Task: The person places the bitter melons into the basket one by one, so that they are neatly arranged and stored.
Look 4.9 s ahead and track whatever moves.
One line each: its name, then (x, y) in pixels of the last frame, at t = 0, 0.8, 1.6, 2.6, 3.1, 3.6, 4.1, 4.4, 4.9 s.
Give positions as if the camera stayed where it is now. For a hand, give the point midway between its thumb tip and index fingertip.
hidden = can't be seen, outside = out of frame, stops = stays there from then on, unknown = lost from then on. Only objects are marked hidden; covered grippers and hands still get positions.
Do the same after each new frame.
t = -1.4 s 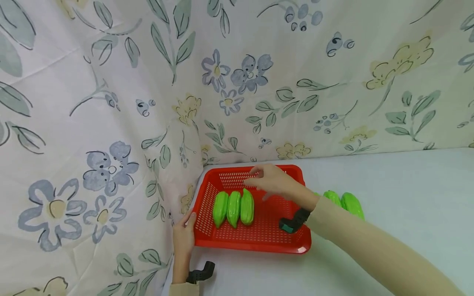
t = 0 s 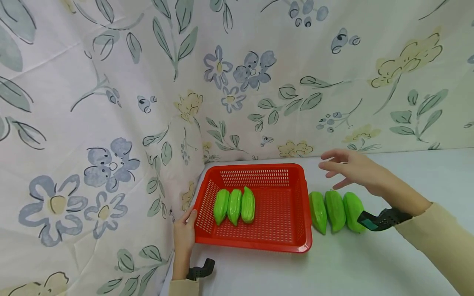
green bitter melon: (354, 212) (354, 212) (354, 212) (355, 209) (355, 211) (357, 212) (362, 206) (368, 198) (376, 193)
right hand: (320, 163) (364, 158) (364, 183) (352, 199) (351, 201) (353, 200) (360, 193) (368, 185) (378, 180)

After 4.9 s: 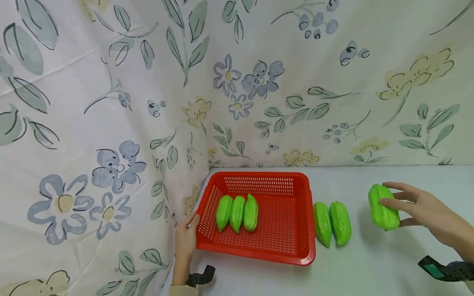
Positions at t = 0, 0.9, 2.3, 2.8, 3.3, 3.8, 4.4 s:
green bitter melon: (384, 207) (356, 199) (276, 198) (263, 204) (264, 213) stops
right hand: (386, 193) (355, 185) (273, 185) (260, 193) (261, 205) stops

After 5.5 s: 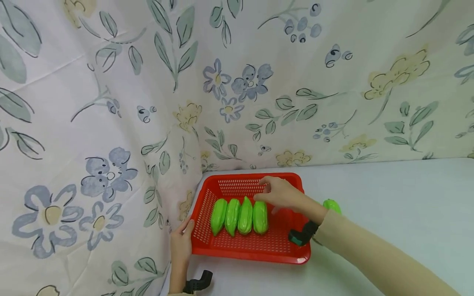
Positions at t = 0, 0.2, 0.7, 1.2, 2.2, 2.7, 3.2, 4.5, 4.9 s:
right hand: (257, 192) (258, 193) (261, 190) (283, 186) (340, 179) (338, 189) (333, 201) (329, 202) (331, 191)

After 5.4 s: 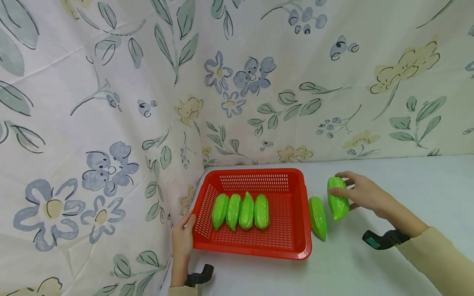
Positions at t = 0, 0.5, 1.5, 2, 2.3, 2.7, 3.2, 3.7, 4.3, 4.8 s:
green bitter melon: (338, 198) (324, 193) (282, 196) (279, 198) (273, 202) (273, 208) (275, 213) stops
right hand: (333, 185) (320, 178) (275, 182) (273, 184) (268, 190) (269, 199) (270, 203) (271, 201) (270, 182) (274, 173)

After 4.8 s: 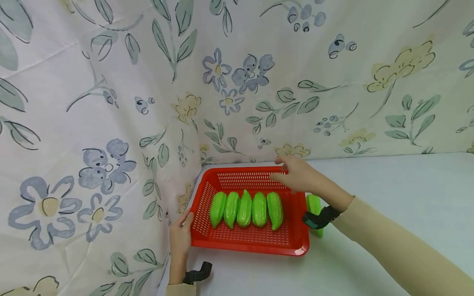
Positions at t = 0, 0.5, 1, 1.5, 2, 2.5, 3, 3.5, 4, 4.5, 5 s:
green bitter melon: (315, 213) (315, 213) (315, 213) (315, 213) (315, 213) (315, 213) (315, 213) (315, 213) (318, 215) (318, 215) (324, 205)
right hand: (272, 170) (291, 168) (325, 163) (335, 162) (332, 168) (327, 183) (320, 196) (314, 201) (311, 203) (312, 202) (320, 191)

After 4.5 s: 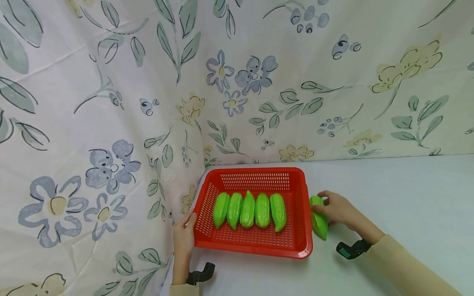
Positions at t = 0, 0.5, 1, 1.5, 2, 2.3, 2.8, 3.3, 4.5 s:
green bitter melon: (319, 217) (325, 206) (333, 192) (336, 185) (315, 187) (297, 190) (287, 195) (287, 203) (289, 212)
right hand: (315, 204) (324, 193) (333, 178) (335, 169) (313, 172) (294, 174) (282, 180) (280, 190) (281, 199)

